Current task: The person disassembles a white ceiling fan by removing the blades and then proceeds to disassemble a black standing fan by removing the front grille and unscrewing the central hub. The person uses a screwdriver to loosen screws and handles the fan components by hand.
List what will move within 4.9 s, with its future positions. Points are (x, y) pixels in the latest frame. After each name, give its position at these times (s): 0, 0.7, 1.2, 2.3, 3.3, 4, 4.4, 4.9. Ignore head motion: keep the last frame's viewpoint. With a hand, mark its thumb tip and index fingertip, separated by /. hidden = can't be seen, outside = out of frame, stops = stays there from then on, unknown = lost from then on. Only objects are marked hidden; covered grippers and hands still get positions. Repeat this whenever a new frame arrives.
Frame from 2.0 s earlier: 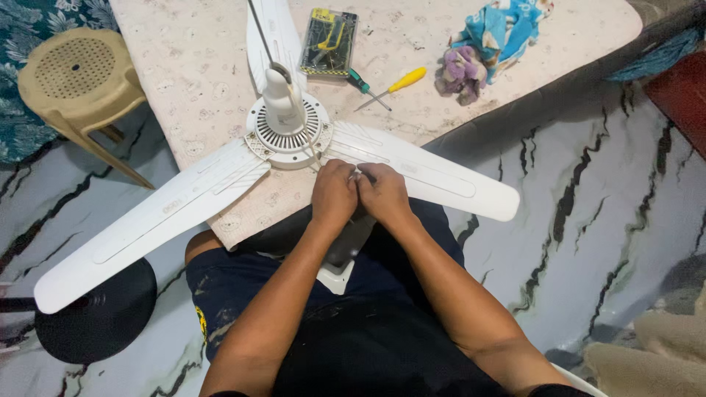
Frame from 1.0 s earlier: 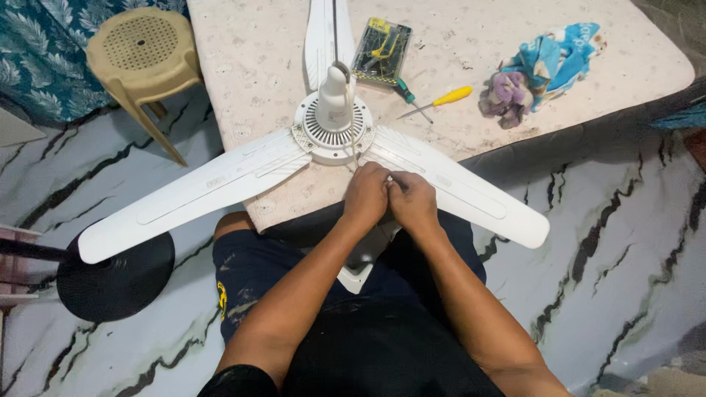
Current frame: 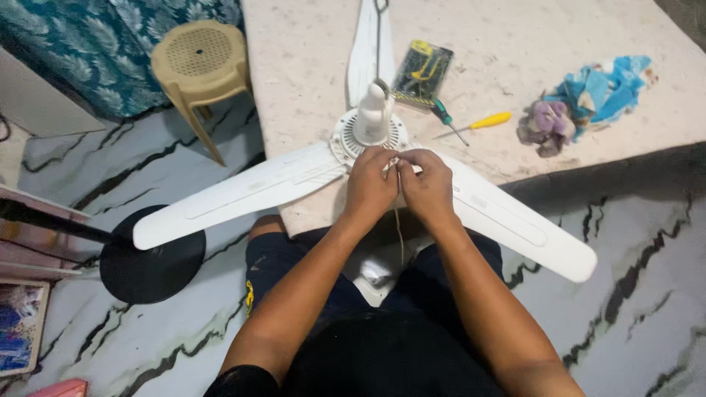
white three-blade ceiling fan: (371, 137) (363, 141) (348, 136) (341, 126) (338, 110) (332, 100) (345, 97) (343, 103)
left hand: (393, 165)/(394, 154) (361, 117)/(352, 84) (339, 108)/(335, 73) (364, 152)/(347, 115) (351, 90)/(331, 61) (345, 88)/(324, 65) (351, 76)/(329, 46) (342, 70)/(333, 41)
right hand: (404, 162)/(402, 155) (354, 96)/(369, 73) (341, 87)/(351, 65) (365, 151)/(376, 116) (321, 55)/(331, 22) (321, 55)/(330, 15) (351, 63)/(358, 27) (341, 68)/(347, 36)

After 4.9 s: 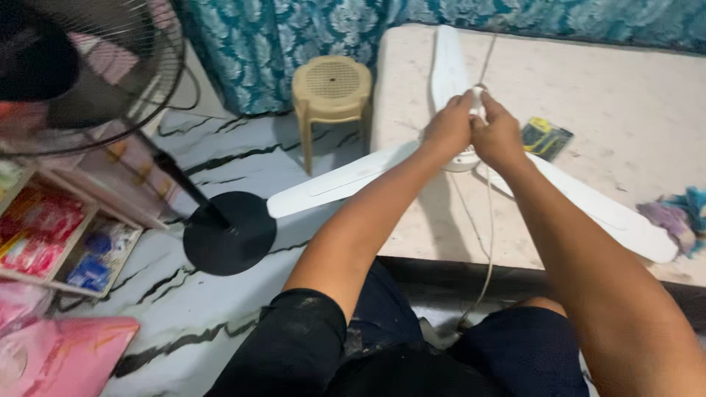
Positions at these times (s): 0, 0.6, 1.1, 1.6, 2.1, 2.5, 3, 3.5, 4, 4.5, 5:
left hand: (468, 118)/(468, 93) (469, 128)/(469, 114) (469, 148)/(469, 133) (483, 189)/(499, 162) (485, 202)/(497, 179) (463, 190)/(472, 169) (460, 184)/(468, 164) (462, 187)/(471, 168) (458, 186)/(468, 165) (461, 187)/(471, 165) (466, 184)/(475, 165)
right hand: (472, 116)/(485, 91) (471, 127)/(483, 100) (468, 148)/(481, 124) (490, 193)/(507, 163) (490, 205)/(506, 177) (468, 192)/(478, 163) (464, 186)/(472, 161) (470, 188)/(477, 162) (466, 192)/(474, 161) (470, 194)/(478, 163) (470, 192)/(481, 163)

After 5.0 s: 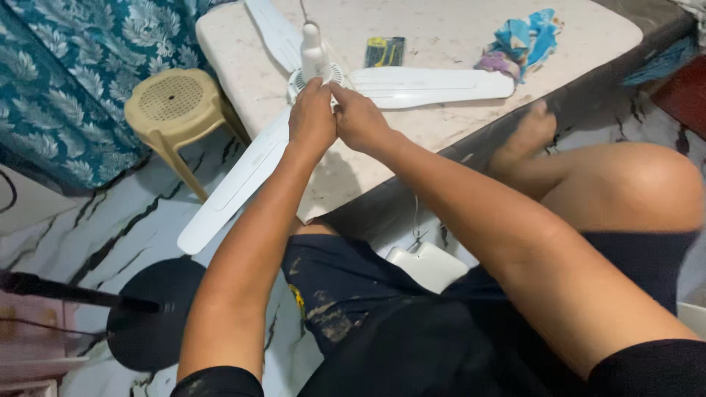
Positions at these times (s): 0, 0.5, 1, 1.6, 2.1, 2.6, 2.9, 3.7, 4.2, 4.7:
white three-blade ceiling fan: (316, 83) (316, 83) (316, 83) (316, 83) (316, 83) (316, 83) (316, 83) (316, 83) (316, 83) (299, 75)
dark green-handled screwdriver: hidden hidden hidden hidden hidden (468, 68) (440, 66) (384, 89) (327, 81) (330, 82)
left hand: (332, 108)/(329, 87) (391, 102)/(392, 85) (434, 107)/(433, 81) (452, 116)/(457, 102) (462, 119)/(464, 91) (448, 84)/(448, 56) (420, 81)/(416, 65) (372, 107)/(371, 94) (312, 112)/(300, 95) (298, 153)/(260, 124)
right hand: (338, 111)/(332, 83) (401, 104)/(399, 77) (439, 102)/(443, 75) (463, 103)/(464, 105) (473, 103)/(475, 102) (455, 67)/(468, 48) (441, 62)/(458, 41) (386, 91)/(394, 71) (325, 80)/(328, 69) (325, 83)/(328, 75)

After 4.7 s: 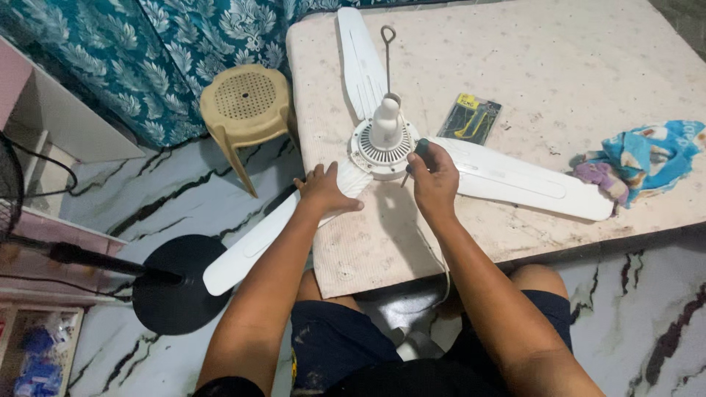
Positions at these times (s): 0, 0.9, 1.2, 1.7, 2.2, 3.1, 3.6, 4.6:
white three-blade ceiling fan: (385, 144) (386, 159) (386, 162) (393, 161) (392, 160) (396, 131) (390, 101) (397, 104)
dark green-handled screwdriver: (417, 156) (424, 160) (423, 119) (411, 87) (413, 98) (427, 41) (421, 5) (421, 18)
left hand: (359, 208)/(331, 163) (392, 216)/(356, 179) (408, 194)/(382, 165) (405, 172)/(383, 149) (407, 159)/(386, 140) (414, 119)/(391, 106) (406, 89)/(385, 80) (406, 91)/(389, 81)
right hand: (411, 156)/(417, 145) (416, 165)/(421, 153) (413, 125)/(421, 117) (399, 82)/(401, 85) (401, 92)/(403, 86) (409, 37)/(409, 34) (405, 3)/(408, 2) (405, 17)/(405, 17)

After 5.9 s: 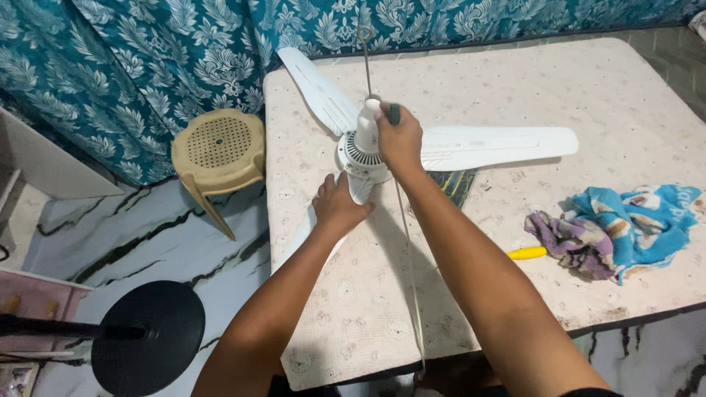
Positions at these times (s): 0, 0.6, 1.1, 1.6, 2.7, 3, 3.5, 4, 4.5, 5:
white three-blade ceiling fan: (367, 154) (369, 151) (391, 150) (491, 167) (666, 157) (650, 156) (618, 163) (630, 157) (627, 166) (627, 166)
dark green-handled screwdriver: (394, 116) (379, 106) (412, 99) (551, 114) outside outside (695, 123) (695, 135) (623, 169) (502, 197)
left hand: (372, 209)/(342, 174) (374, 207)/(344, 172) (390, 214)/(361, 170) (465, 237)/(451, 179) (594, 184)/(618, 143) (581, 171)/(608, 138) (563, 164)/(564, 144) (583, 183)/(583, 162) (533, 213)/(529, 191) (455, 228)/(454, 204)
right hand: (379, 116)/(381, 110) (364, 116)/(380, 88) (393, 107)/(412, 79) (523, 117)/(560, 89) outside outside (673, 120)/outside (678, 126)/(696, 119) (604, 160)/(612, 151) (485, 188)/(492, 176)

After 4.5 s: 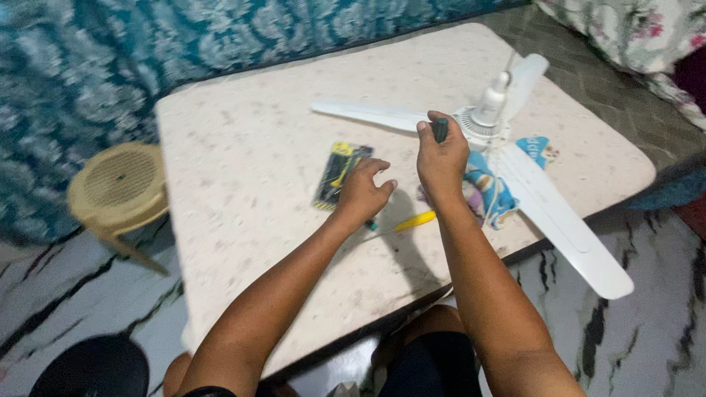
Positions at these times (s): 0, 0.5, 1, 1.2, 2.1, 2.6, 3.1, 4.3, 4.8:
dark green-handled screwdriver: (439, 131) (342, 176) (196, 211) (120, 234) outside (13, 274) (27, 251) outside outside
left hand: (393, 185)/(387, 167) (322, 213)/(317, 193) (204, 243)/(177, 225) (131, 275)/(95, 258) outside (13, 350)/outside (17, 300)/outside outside unknown
right hand: (422, 127)/(429, 119) (323, 171)/(331, 159) (166, 216)/(176, 199) (82, 244)/(92, 223) outside outside outside outside outside

